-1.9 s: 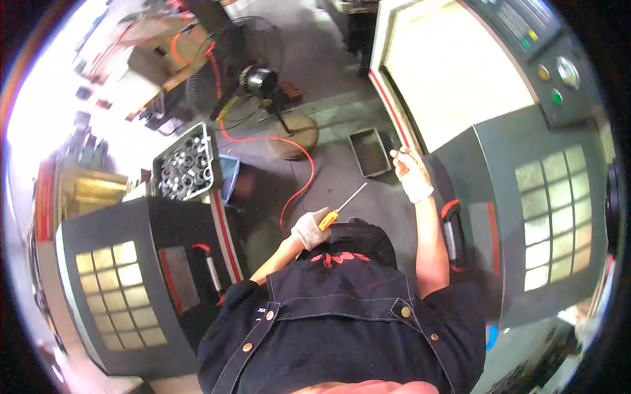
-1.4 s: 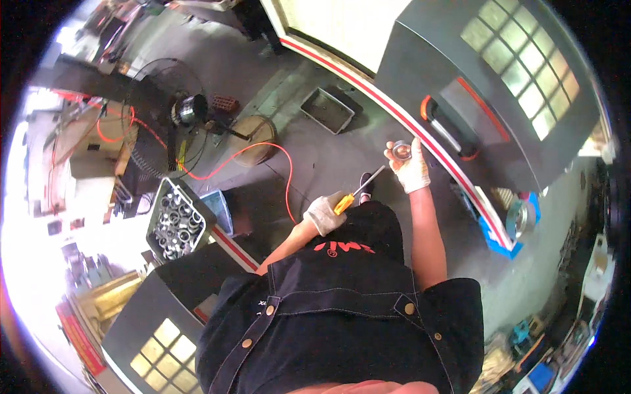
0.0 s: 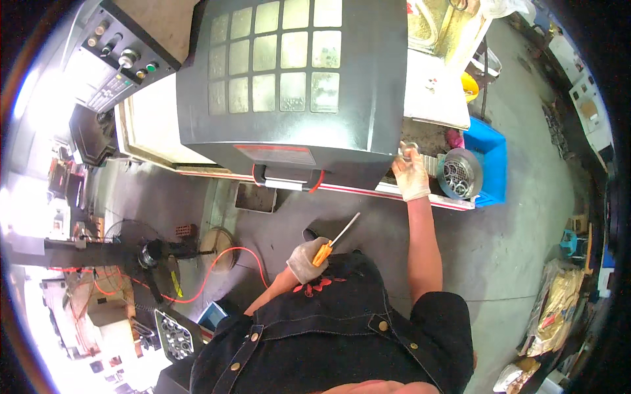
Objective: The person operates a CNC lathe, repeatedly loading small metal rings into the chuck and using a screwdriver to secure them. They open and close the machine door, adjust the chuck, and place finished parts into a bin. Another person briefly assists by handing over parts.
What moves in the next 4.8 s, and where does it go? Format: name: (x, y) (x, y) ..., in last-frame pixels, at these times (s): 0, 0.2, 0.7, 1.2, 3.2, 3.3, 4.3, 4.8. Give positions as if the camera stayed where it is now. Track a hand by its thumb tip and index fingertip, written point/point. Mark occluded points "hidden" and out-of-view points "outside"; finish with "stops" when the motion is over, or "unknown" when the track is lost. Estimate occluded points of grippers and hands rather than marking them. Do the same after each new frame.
orange air blow gun with red hose: (322, 254) (315, 237) (269, 213) (261, 208) (283, 129) (285, 129) (284, 86) (290, 103)
gray sliding lathe door with grid window: (286, 87) (286, 87) (240, 89) (194, 101) (167, 115) stops
small metal ring: (407, 152) hidden hidden hidden (298, 81) (298, 82) (296, 65) (296, 56)
left hand: (326, 259)/(328, 243) (317, 242)/(321, 227) (276, 217)/(280, 205) (267, 210)/(270, 198) (284, 136)/(279, 133) (285, 137)/(280, 134) (285, 93)/(279, 93) (292, 106)/(285, 103)
right hand: (414, 151)/(409, 152) (403, 148)/(392, 140) (373, 149)/(363, 143) (296, 137)/(293, 143) (297, 73)/(296, 76) (297, 73)/(296, 76) (291, 60)/(295, 59) (288, 59)/(295, 51)

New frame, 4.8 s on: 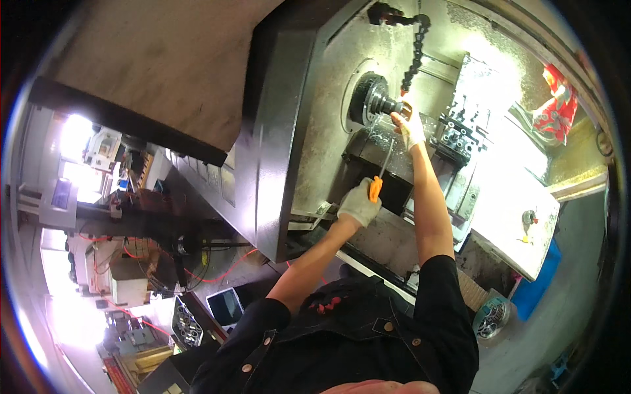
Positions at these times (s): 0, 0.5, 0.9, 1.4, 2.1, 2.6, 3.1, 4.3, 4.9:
orange air blow gun with red hose: (376, 188) (358, 221) (365, 186) (370, 170) (372, 209) (210, 256) (206, 187) (238, 175) (275, 286)
gray sliding lathe door with grid window: (214, 182) (214, 182) (214, 182) (214, 182) (214, 182) (214, 182) (214, 182) (214, 182) (262, 169)
small metal ring: (404, 110) (401, 109) (402, 112) (403, 109) (399, 108) (392, 116) (391, 109) (315, 161) hidden
small metal ring: hidden hidden hidden hidden hidden hidden hidden (300, 261) (376, 308)
left hand: (376, 196)/(370, 183) (362, 228)/(357, 212) (365, 198)/(363, 191) (370, 183)/(368, 176) (375, 217)/(373, 204) (227, 263)/(230, 249) (205, 185)/(205, 172) (236, 179)/(228, 162) (279, 288)/(270, 275)
right hand: (392, 114)/(404, 101) (392, 117)/(405, 100) (394, 117)/(406, 101) (394, 113)/(402, 103) (392, 110)/(400, 104) (399, 102)/(400, 104) (397, 107)/(408, 100) (300, 254)/(303, 246) (384, 288)/(380, 277)

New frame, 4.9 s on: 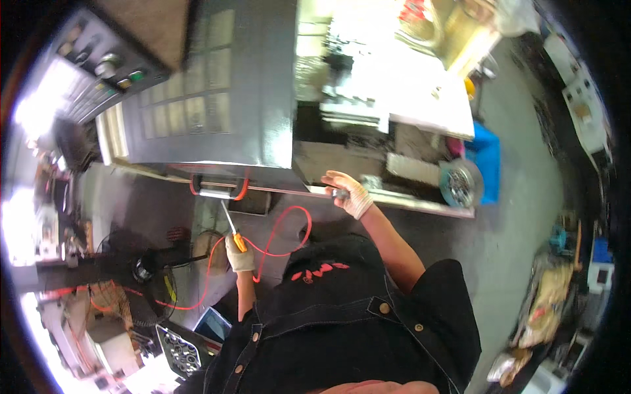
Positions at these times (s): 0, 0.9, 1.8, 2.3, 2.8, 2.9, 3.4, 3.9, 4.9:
orange air blow gun with red hose: (240, 242) (274, 323) (300, 339) (322, 344) (310, 334) (312, 331) (314, 319) (332, 325) (281, 386)
gray sliding lathe door with grid window: (197, 108) (315, 87) (315, 87) hidden hidden hidden hidden hidden hidden
small metal ring: hidden hidden hidden (184, 342) (176, 343) (170, 347) hidden hidden outside
left hand: (245, 243)/(230, 232) (281, 324)/(273, 321) (305, 341)/(302, 344) (320, 338)/(325, 345) (306, 328)/(315, 338) (308, 326)/(317, 334) (307, 315)/(312, 320) (325, 322)/(332, 326) (277, 383)/(283, 385)
right hand: (338, 178)/(330, 174) (408, 215)/(404, 211) (220, 337)/(215, 336) (194, 344)/(191, 340) (179, 343)/(179, 341) (172, 348)/(172, 347) (196, 387)/(199, 390) outside outside

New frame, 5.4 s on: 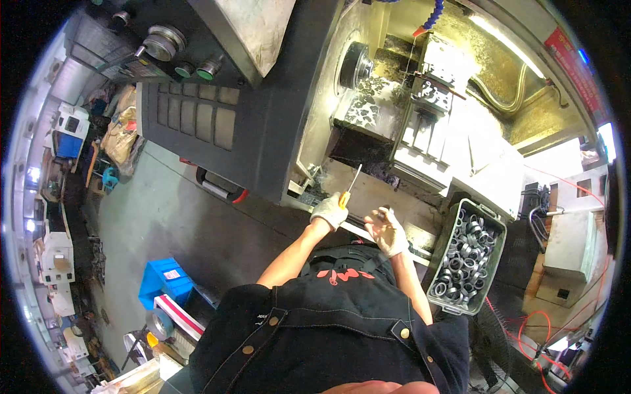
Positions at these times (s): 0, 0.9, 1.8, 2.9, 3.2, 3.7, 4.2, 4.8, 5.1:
orange air blow gun with red hose: (344, 199) (336, 222) (344, 187) (346, 129) (348, 117) (350, 114) (354, 112) (351, 113) (354, 100)
small metal ring: (376, 219) (391, 106) (383, 139) (381, 65) (382, 65) (381, 64) (382, 68) (373, 75) (374, 80)
small metal ring: (368, 68) (368, 68) (368, 68) (367, 68) (369, 69) (369, 68) (375, 75) (374, 86) (376, 88)
left hand: (343, 207)/(338, 201) (339, 228)/(333, 219) (346, 193)/(340, 183) (352, 137)/(347, 134) (350, 126)/(343, 123) (350, 123)/(344, 119) (355, 120)/(347, 117) (351, 121)/(343, 120) (352, 108)/(345, 106)
right hand: (388, 212)/(382, 211) (385, 104)/(389, 107) (387, 137)/(382, 136) (362, 72)/(372, 68) (363, 73)/(374, 69) (363, 72)/(373, 67) (372, 74)/(374, 71) (377, 72)/(370, 74) (376, 75)/(371, 77)

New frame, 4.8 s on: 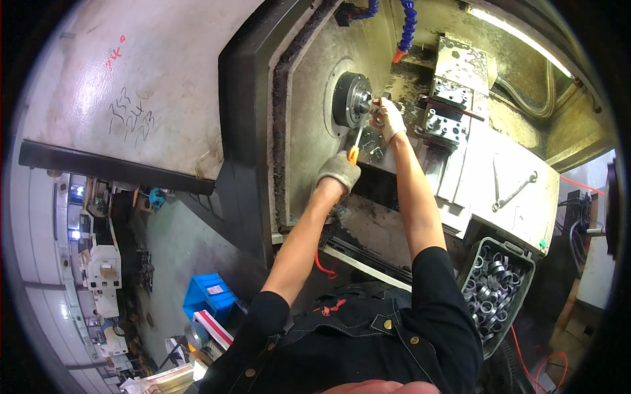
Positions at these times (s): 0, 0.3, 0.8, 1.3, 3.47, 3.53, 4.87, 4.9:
orange air blow gun with red hose: (353, 155) (354, 141) (357, 150) (356, 159) (377, 153) (371, 157) (350, 203) (350, 205)
left hand: (352, 165)/(346, 162) (352, 151)/(346, 148) (354, 162)/(346, 154) (354, 170)/(345, 163) (376, 164)/(371, 158) (372, 167)/(366, 162) (354, 211)/(350, 197) (354, 212)/(350, 199)
right hand: (382, 99)/(376, 102) (380, 104)/(376, 107) (378, 111)/(378, 110) (377, 110)/(376, 109) (373, 106)/(373, 103) (374, 106)/(374, 104) (368, 109)/(373, 96) (367, 109)/(372, 96)

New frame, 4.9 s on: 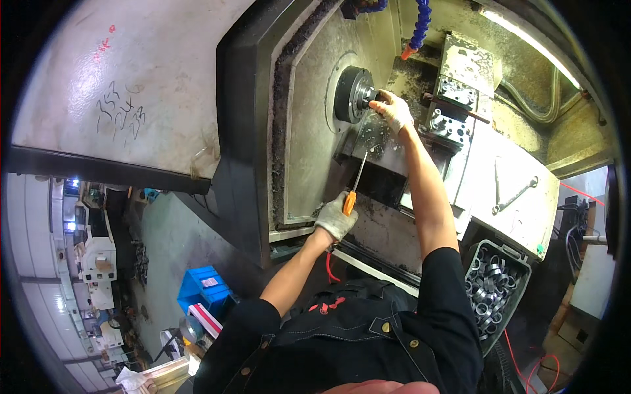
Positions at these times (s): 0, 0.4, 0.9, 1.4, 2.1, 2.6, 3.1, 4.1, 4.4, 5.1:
orange air blow gun with red hose: (349, 203) (340, 241) (186, 261) (196, 211) (193, 206) (221, 198) (227, 246) (297, 313) (299, 308) (302, 311)
dark sliding lathe door with yellowish grid window: (209, 209) (209, 209) (209, 209) (209, 209) (209, 209) (209, 209) (172, 222) (355, 283) (361, 267) (362, 266)
left hand: (353, 211)/(349, 197) (347, 244)/(349, 234) (198, 255)/(191, 245) (203, 213)/(186, 192) (201, 203)/(186, 183) (225, 203)/(211, 185) (238, 246)/(231, 234) (305, 319)/(303, 301) (306, 317)/(305, 298) (310, 320)/(308, 302)
right hand: (370, 105)/(376, 92) (369, 100)/(372, 102) (375, 95)/(378, 97) (373, 97)/(381, 94) (380, 109)/(379, 110) (285, 258)/(285, 235) (293, 257)/(300, 246) (368, 311)/(371, 294) stops

